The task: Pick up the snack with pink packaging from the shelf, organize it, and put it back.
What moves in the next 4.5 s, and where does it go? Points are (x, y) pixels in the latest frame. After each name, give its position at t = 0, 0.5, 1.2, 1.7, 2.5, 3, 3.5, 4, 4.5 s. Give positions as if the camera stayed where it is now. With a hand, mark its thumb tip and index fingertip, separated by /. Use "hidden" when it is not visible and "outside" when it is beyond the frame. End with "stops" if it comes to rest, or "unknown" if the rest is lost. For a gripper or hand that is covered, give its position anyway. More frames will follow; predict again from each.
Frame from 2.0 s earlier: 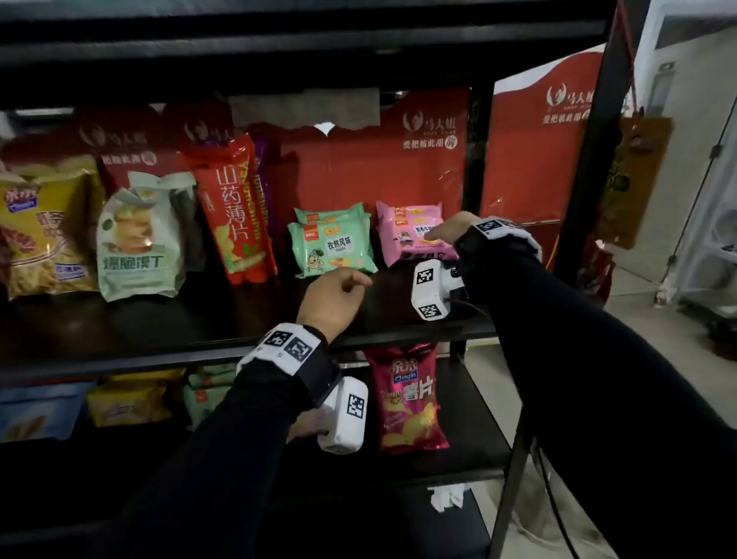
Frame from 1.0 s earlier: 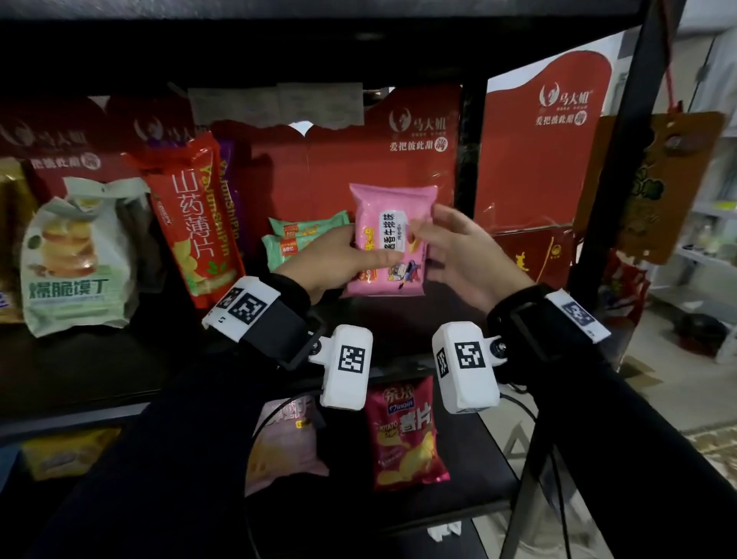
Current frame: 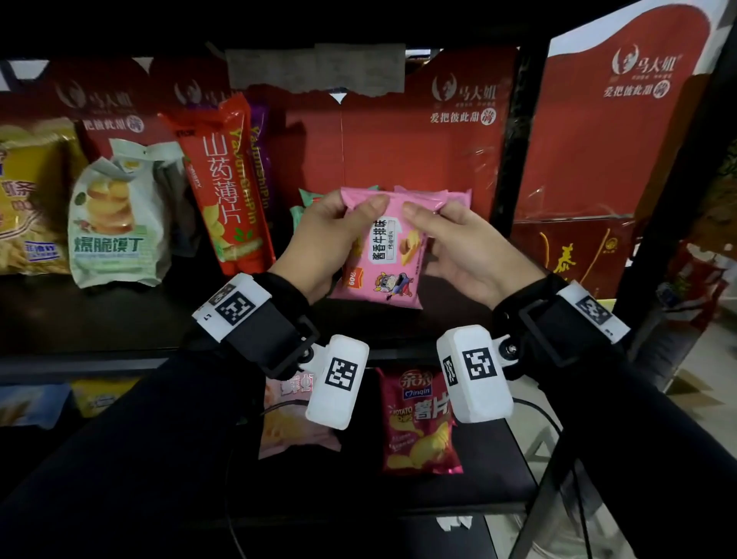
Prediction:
pink snack packet: (387, 247) (385, 223) (381, 235) (377, 237) (370, 230) (360, 233) (368, 236) (346, 227) (338, 231)
left hand: (381, 203)/(383, 204) (341, 169)/(390, 204) (373, 218)/(380, 220) (366, 207)/(366, 202) (352, 184)/(373, 205) (329, 218)/(347, 213) (335, 226)/(349, 229) (319, 219)/(327, 217) (303, 228)/(317, 220)
right hand: (397, 216)/(389, 203) (394, 248)/(394, 232) (384, 237)/(380, 215) (377, 209)/(375, 205) (365, 249)/(365, 209) (389, 237)/(387, 230) (408, 210)/(397, 214) (388, 229)/(385, 217) (385, 234)/(387, 231)

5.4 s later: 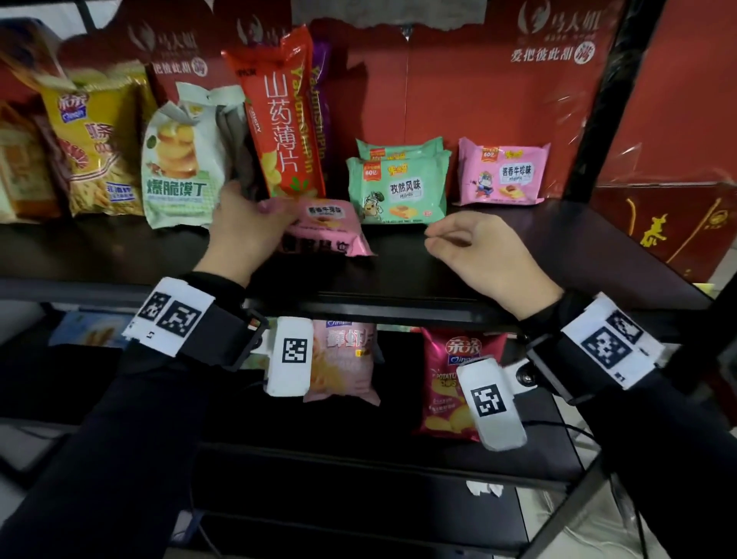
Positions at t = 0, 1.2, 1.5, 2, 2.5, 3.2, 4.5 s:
pink snack packet: (322, 226) (301, 226) stops
pink snack packet: (502, 173) (491, 168) (500, 176) (466, 183) (456, 171) (471, 202) (452, 195)
left hand: (304, 197)/(264, 191) (422, 248)/(433, 244) (425, 248)/(436, 244) (429, 176)/(437, 191) (436, 195)/(434, 207) (459, 227)/(455, 213) (425, 131)/(447, 142)
right hand: (425, 238)/(422, 234) (510, 164)/(537, 157) (509, 168)/(526, 175) (477, 166)/(506, 163) (478, 159)/(467, 165) (478, 193)/(464, 188) (460, 169)/(455, 170)

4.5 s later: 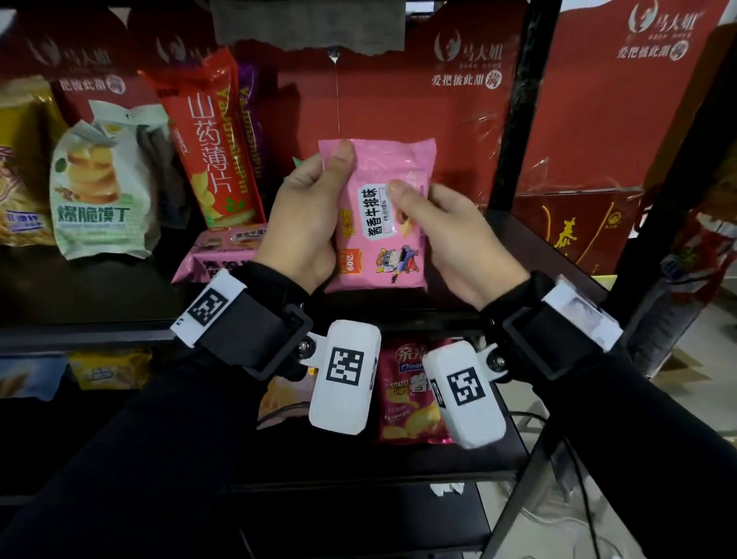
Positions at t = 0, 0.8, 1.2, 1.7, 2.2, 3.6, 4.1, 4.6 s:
pink snack packet: (379, 214) (386, 188) (390, 182) (387, 220) (384, 211) (407, 161) (394, 181) (401, 187)
left hand: (352, 153)/(373, 163) (400, 228)/(382, 197) (402, 228)/(337, 156) (394, 169)/(390, 168) (369, 167)/(380, 166) (420, 204)/(379, 172) (361, 175)/(374, 177) (367, 194)/(371, 194)
right hand: (388, 188)/(384, 189) (400, 191)/(395, 207) (411, 193)/(419, 217) (412, 178)/(412, 164) (398, 197)/(390, 187) (410, 210)/(427, 146) (420, 197)/(414, 194) (456, 180)/(443, 189)

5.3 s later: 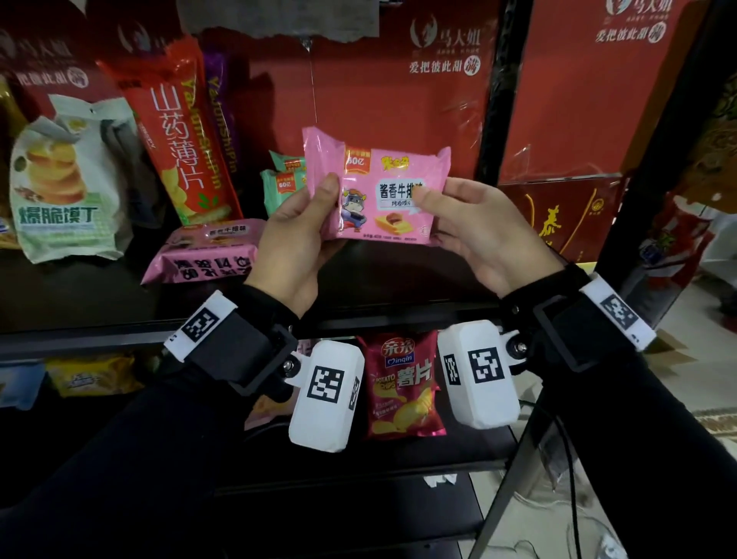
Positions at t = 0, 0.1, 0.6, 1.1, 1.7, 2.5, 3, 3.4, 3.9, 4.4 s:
pink snack packet: (205, 252) (205, 252) (205, 252) (205, 252) (205, 252) (209, 253) (244, 213) (449, 124) (421, 178) (422, 178)
pink snack packet: (377, 190) (377, 191) (430, 131) (426, 173) (418, 176) (414, 180) (414, 180) (414, 180) hidden hidden
left hand: (336, 178)/(351, 180) (337, 178)/(350, 182) (351, 252)/(365, 245) (364, 264)/(375, 262) (363, 266)/(374, 261) (180, 234)/(166, 233) (253, 229)/(213, 199) (358, 272)/(361, 250) (351, 268)/(360, 270) (352, 271)/(361, 273)
right hand: (412, 192)/(410, 185) (412, 194)/(410, 187) (448, 126)/(463, 124) (451, 196)/(450, 187) (449, 175)/(463, 174) (230, 243)/(239, 251) (277, 215)/(284, 199) (463, 145)/(478, 134) (434, 191)/(439, 177) (432, 192)/(448, 182)

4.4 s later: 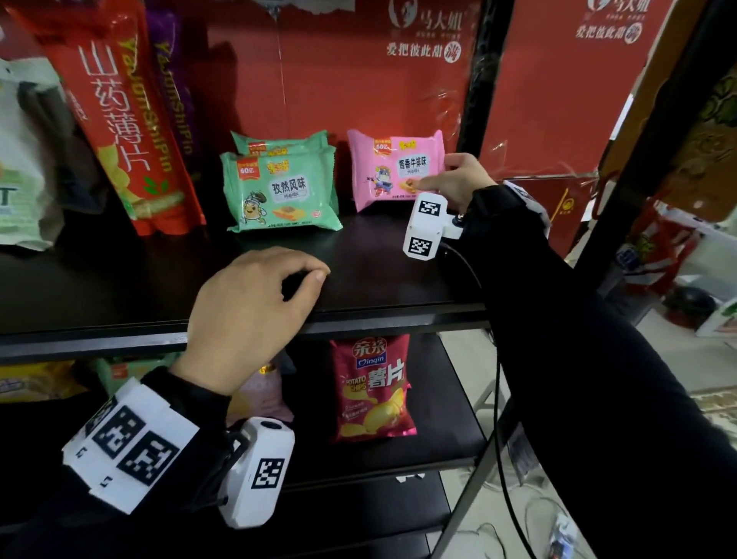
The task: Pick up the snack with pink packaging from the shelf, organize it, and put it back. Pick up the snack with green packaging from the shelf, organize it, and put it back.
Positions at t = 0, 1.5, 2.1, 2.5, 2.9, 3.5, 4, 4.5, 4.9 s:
pink snack packet: (397, 169) (376, 174) stops
green snack packet: (281, 190) (209, 193) (227, 185) (244, 196) (225, 206) (234, 176) (231, 186) (52, 256) (67, 255)
left hand: (320, 270)/(330, 271) (218, 237)/(225, 201) (246, 214)/(253, 202) (249, 192)/(249, 164) (236, 148)/(237, 138) (200, 115)/(217, 116) (225, 181)/(205, 169) (13, 220)/outside (92, 235)/(67, 232)
right hand: (408, 185)/(424, 175) (226, 148)/(269, 108) (250, 224)/(261, 196) (258, 187)/(264, 164) (258, 157)/(251, 151) (256, 167)/(263, 170) (287, 189)/(287, 191) (299, 250)/(298, 252) (298, 262)/(300, 263)

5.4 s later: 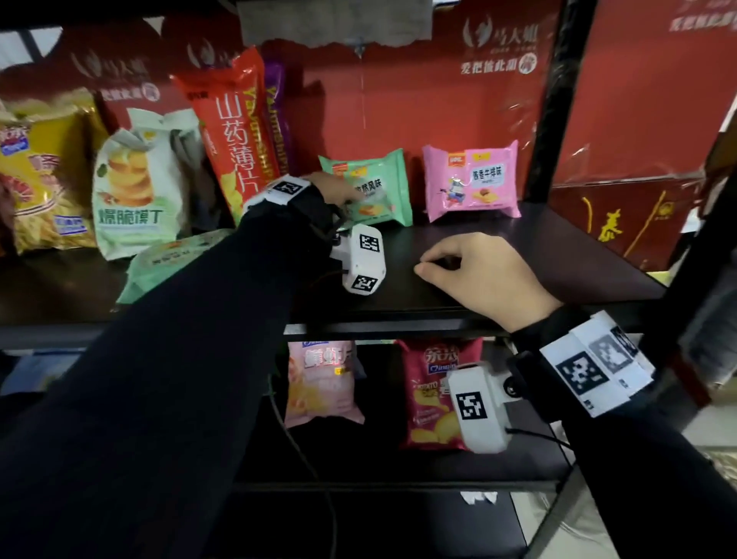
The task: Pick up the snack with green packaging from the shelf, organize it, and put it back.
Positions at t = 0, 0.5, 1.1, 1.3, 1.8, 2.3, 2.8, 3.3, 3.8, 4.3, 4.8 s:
green snack packet: (370, 189) (375, 189) (389, 189) (390, 191) (392, 194) (356, 176) (349, 181) (376, 178) (378, 199) (360, 194) (354, 208)
left hand: (367, 192)/(345, 194) (357, 204)/(339, 208) (370, 196)/(343, 208) (397, 206)/(375, 210) (376, 202)/(362, 211) (330, 192)/(329, 179) (331, 193)/(339, 182) (365, 225)/(367, 213) (385, 257)/(364, 215) (359, 203)/(359, 185) (344, 159)/(357, 159)
right hand: (416, 259)/(418, 258) (415, 257)/(416, 259) (416, 256)/(416, 257) (415, 258)/(416, 259) (417, 255)/(417, 258) (385, 216)/(412, 195) (356, 199)/(353, 186) (376, 192)/(368, 189) (379, 204)/(372, 206) (360, 208)/(365, 186) (363, 176)/(359, 167)

